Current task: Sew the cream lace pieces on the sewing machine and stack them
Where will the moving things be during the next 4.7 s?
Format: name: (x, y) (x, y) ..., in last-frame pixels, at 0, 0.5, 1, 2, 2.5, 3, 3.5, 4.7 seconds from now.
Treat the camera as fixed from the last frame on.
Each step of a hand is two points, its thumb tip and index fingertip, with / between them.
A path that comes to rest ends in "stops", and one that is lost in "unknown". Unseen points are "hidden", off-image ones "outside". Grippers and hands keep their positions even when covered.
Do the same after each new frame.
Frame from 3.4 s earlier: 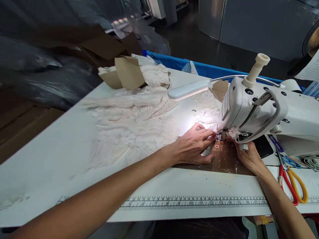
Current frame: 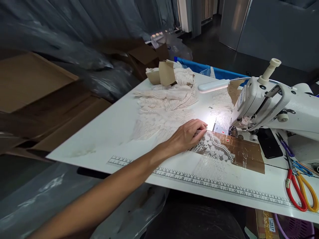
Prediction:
cream scalloped lace piece: (213, 153) (218, 162) (227, 157) (215, 148) (213, 148) (211, 147) (212, 148) (217, 152)
left hand: (205, 130)/(204, 133) (214, 148)/(212, 150) (210, 142)/(208, 141) (216, 146)/(214, 133) (212, 143)/(211, 130) (212, 142)/(210, 132) (213, 145)/(211, 131) (219, 140)/(219, 138)

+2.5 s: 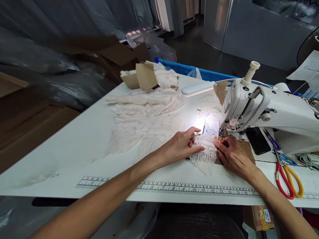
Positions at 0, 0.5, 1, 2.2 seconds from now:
left hand: (203, 147)/(201, 134) (202, 146)/(200, 135) (204, 149)/(201, 135) (210, 143)/(209, 141)
right hand: (218, 150)/(213, 142) (218, 149)/(211, 142) (221, 152)/(212, 145) (222, 157)/(212, 153)

